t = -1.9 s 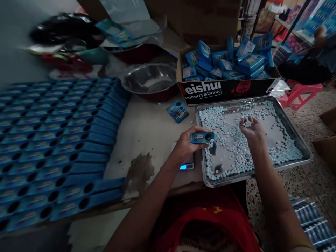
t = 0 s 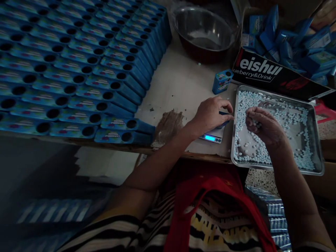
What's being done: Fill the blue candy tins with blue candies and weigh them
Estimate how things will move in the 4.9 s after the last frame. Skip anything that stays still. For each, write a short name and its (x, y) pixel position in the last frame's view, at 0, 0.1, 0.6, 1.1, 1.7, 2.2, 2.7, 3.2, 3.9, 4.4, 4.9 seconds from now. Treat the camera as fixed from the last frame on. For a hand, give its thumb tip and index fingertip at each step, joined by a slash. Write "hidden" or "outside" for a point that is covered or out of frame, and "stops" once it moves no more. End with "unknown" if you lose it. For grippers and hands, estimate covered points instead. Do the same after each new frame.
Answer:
blue candy tin: (224, 119) (222, 117) (214, 118) (214, 118) (214, 118) (218, 118) (218, 120) (218, 116) (136, 114) stops
blue candy tin: (222, 82) (222, 82) (222, 82) (222, 82) (222, 82) (222, 82) (222, 82) (222, 82) (223, 82) (222, 115) (244, 117)
left hand: (231, 117)/(231, 114) (227, 116)/(230, 112) (209, 103)/(204, 99) (210, 102)/(205, 99) (212, 103)/(205, 100) (219, 122)/(218, 106) (213, 127)/(221, 109) (213, 120)/(217, 111) (224, 86)/(221, 68) (223, 119)/(226, 111) (244, 123)/(246, 115)
right hand: (249, 111)/(248, 114) (246, 111)/(246, 113) (220, 116)/(221, 116) (217, 116)/(225, 118) (224, 112)/(224, 110) (261, 116)/(260, 114) (243, 112)/(244, 116) (244, 99)/(241, 105) (258, 115)/(261, 111) (262, 110)/(263, 115) (271, 95)/(267, 95)

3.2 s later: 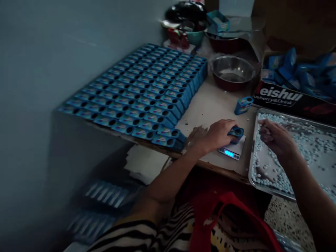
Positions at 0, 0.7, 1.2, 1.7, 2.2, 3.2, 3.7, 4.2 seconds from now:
blue candy tin: (236, 134) (174, 127) stops
blue candy tin: (244, 105) (243, 106) (242, 133) (262, 136) (268, 133) (234, 136) stops
left hand: (231, 137)/(235, 129) (243, 108)/(241, 95) (241, 137)/(244, 130) (260, 141)/(262, 135) (270, 141)/(271, 130) (224, 136)/(220, 124) (231, 138)/(225, 124) (233, 143)/(228, 123)
right hand: (260, 121)/(258, 125) (276, 135)/(279, 132) (280, 131)/(281, 136) (284, 119)/(281, 118) (324, 125)/(300, 113) (262, 144)/(263, 147) (286, 137)/(285, 138) (277, 131)/(279, 132)

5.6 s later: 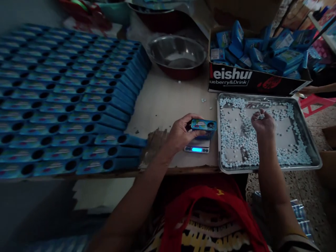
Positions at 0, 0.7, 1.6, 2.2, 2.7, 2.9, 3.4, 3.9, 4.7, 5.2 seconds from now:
blue candy tin: (203, 126) (196, 132) (196, 132) (196, 132) (196, 132) (196, 132) (196, 132) (197, 131) (202, 130) (154, 117)
left hand: (208, 132)/(203, 122) (169, 130)/(162, 118) (178, 135)/(174, 121) (180, 136)/(175, 119) (185, 131)/(179, 115) (184, 135)/(177, 119) (188, 135)/(182, 119) (190, 138)/(185, 119) (197, 137)/(205, 122) (156, 123)/(164, 111)

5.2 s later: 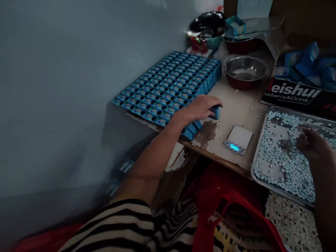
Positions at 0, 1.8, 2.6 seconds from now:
blue candy tin: hidden (289, 64) (264, 52)
left hand: (215, 116)/(223, 109) (280, 73)/(288, 74) (261, 47)/(261, 48)

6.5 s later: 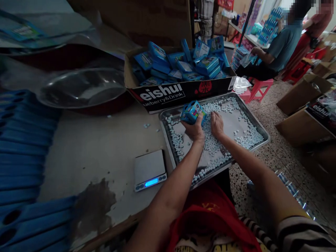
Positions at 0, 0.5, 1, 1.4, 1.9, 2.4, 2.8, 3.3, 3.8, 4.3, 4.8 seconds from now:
blue candy tin: hidden (204, 106) (197, 115) (193, 121) (194, 123) (181, 118) (179, 120) (189, 129) (189, 130) (180, 128) (181, 130)
blue candy tin: hidden (211, 111) (202, 121) (196, 128) (197, 130) (186, 125) (185, 126) (193, 136) (192, 137) (185, 137) (186, 138)
handful of light blue candies: hidden (222, 121) (218, 116) (210, 116) (201, 112) (204, 114) (206, 116) (208, 117) (197, 125) hidden hidden
right hand: (209, 113)/(208, 116) (223, 110)/(223, 112) (220, 107)/(219, 107) (215, 98)/(211, 108) (207, 91)/(198, 107) (205, 135)/(205, 126) (197, 140)/(197, 134) (204, 104)/(205, 110) (197, 105)/(191, 122) (203, 113)/(208, 105) (197, 121)/(199, 121)

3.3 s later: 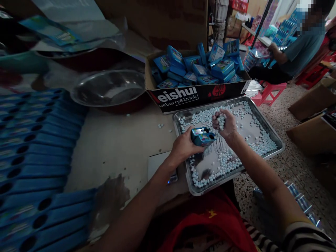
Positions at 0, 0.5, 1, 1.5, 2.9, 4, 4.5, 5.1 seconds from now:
blue candy tin: (201, 132) (200, 133) (193, 131) (193, 133) (200, 135) (192, 133) (200, 135) (201, 135)
blue candy tin: (204, 139) (203, 140) (197, 140) (198, 141) (202, 144) (196, 141) (204, 142) (205, 142)
handful of light blue candies: (220, 121) (212, 130) hidden hidden hidden hidden (216, 125) (209, 135)
left hand: (203, 148)/(198, 130) (204, 149)/(199, 132) (202, 147)/(193, 131) (196, 148)/(190, 134) (206, 154)/(197, 134) (203, 145)/(191, 132) (209, 148)/(197, 136) (210, 147)/(198, 135)
right hand: (217, 108)/(218, 114) (213, 110)/(205, 126) (215, 116)/(219, 108) (208, 124)/(210, 124) (209, 147)/(212, 137) (210, 130)/(213, 132) (216, 108)/(214, 117) (215, 122)/(210, 139)

